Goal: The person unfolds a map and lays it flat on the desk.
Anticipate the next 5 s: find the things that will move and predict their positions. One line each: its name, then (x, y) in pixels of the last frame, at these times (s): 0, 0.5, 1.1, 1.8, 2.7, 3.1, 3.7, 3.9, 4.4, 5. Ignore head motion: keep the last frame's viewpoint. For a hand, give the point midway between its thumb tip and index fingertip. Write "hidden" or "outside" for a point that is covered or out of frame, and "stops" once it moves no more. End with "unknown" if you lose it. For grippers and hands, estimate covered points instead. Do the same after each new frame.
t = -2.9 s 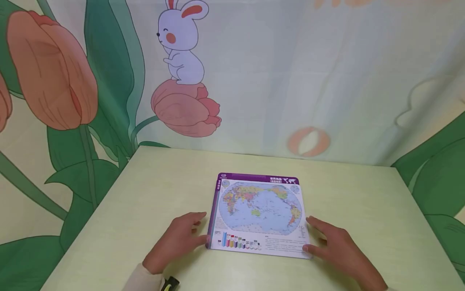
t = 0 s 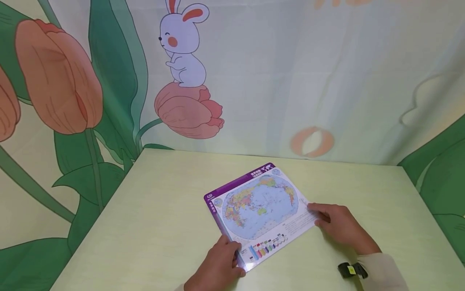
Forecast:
left hand: (243, 252) (248, 253) (236, 237) (216, 201) (217, 197) (216, 202) (220, 225) stops
right hand: (305, 209) (304, 204) (274, 238) (243, 264) (243, 255) (253, 251) (283, 238) (285, 238) (277, 244) (243, 237)

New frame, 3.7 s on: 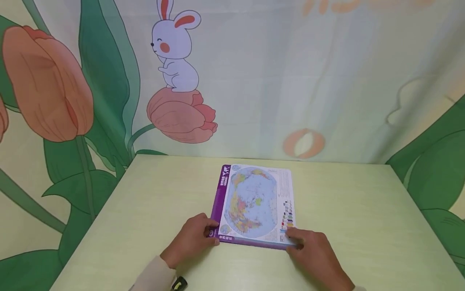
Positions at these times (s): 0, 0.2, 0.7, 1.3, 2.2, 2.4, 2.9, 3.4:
right hand: (283, 232) (285, 231) (278, 238) (245, 235) (237, 230) (241, 228) (257, 227) (271, 226)

